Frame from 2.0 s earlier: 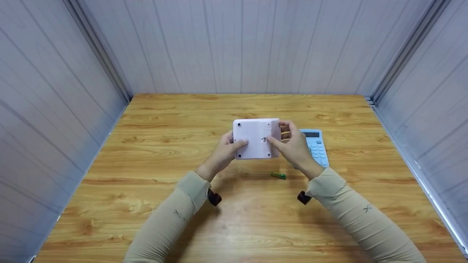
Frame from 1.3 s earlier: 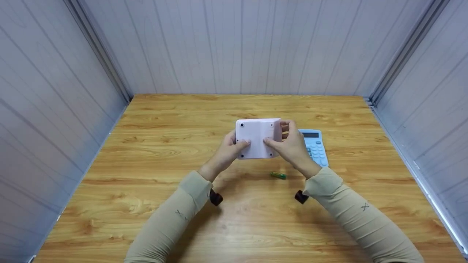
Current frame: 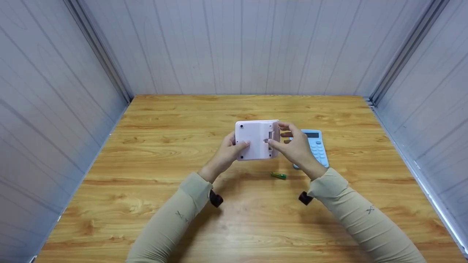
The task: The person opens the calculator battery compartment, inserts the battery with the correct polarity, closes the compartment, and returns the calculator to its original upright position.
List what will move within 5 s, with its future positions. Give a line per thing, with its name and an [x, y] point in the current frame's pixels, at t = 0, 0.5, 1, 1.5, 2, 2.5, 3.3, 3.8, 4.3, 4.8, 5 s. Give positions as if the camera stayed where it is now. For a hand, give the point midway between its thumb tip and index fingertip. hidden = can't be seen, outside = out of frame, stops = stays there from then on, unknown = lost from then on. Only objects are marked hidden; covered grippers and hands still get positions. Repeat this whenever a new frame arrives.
small pink battery cover: [273, 140] [274, 139] [273, 139] [272, 138] [270, 147] [265, 164] [263, 184] [263, 195] [263, 199] stops
right hand: [270, 131] [268, 135] [266, 136] [267, 136] [264, 146] [259, 165] [258, 184] [258, 195] [258, 200] stops

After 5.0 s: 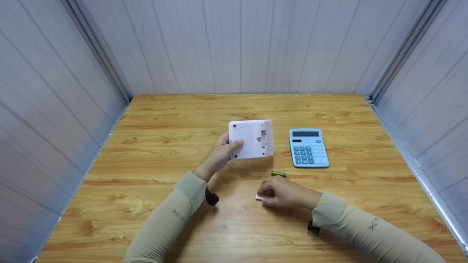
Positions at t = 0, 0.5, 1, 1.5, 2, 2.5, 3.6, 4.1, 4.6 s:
green battery: [278, 174] [278, 174] [278, 174] [278, 174] [278, 174] [276, 174] [275, 168] [275, 160] [276, 153]
right hand: [258, 199] [265, 178] [272, 168] [274, 167] [274, 169] [272, 174] [271, 170] [272, 161] [273, 154]

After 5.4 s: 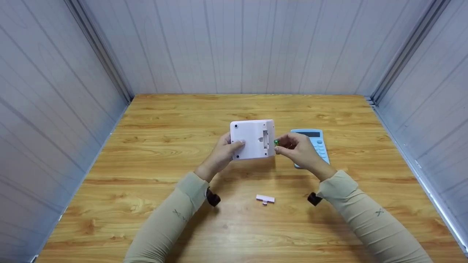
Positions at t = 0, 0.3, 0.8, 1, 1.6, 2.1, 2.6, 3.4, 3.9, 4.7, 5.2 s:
green battery: [276, 145] [275, 144] [273, 140] [273, 140] [272, 143] [271, 144] [271, 144] [272, 144] [271, 143] [268, 139] [266, 139]
right hand: [273, 144] [272, 142] [271, 136] [271, 135] [270, 135] [274, 131] [273, 133] [273, 134] [273, 132] [275, 142] [271, 157]

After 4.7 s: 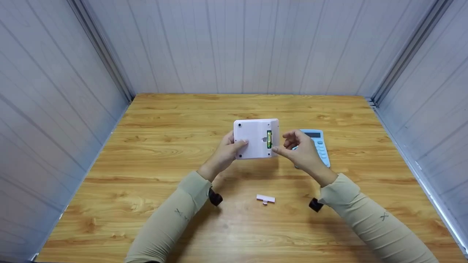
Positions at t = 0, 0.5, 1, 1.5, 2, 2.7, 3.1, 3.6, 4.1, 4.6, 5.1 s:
small pink battery cover: [265, 199] [265, 199] [265, 199] [265, 199] [265, 199] [264, 199] [264, 199] [265, 193] [267, 176] [268, 165] [270, 154]
right hand: [276, 142] [272, 157] [266, 172] [263, 187] [260, 197] [260, 202] [261, 202] [260, 195] [262, 178] [262, 166] [264, 155]

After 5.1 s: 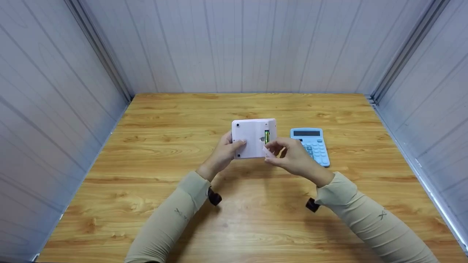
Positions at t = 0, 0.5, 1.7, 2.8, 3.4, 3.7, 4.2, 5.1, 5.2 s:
small pink battery cover: [269, 153] [271, 144] [272, 139] stops
right hand: [263, 154] [265, 144] [267, 136] stops

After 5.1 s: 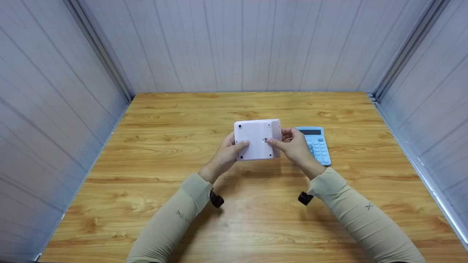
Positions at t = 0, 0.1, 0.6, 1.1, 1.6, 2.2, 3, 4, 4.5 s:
left hand: [247, 135] [247, 135] [248, 135] [249, 138] [252, 139] [250, 141] [254, 144] [256, 146] [254, 143]

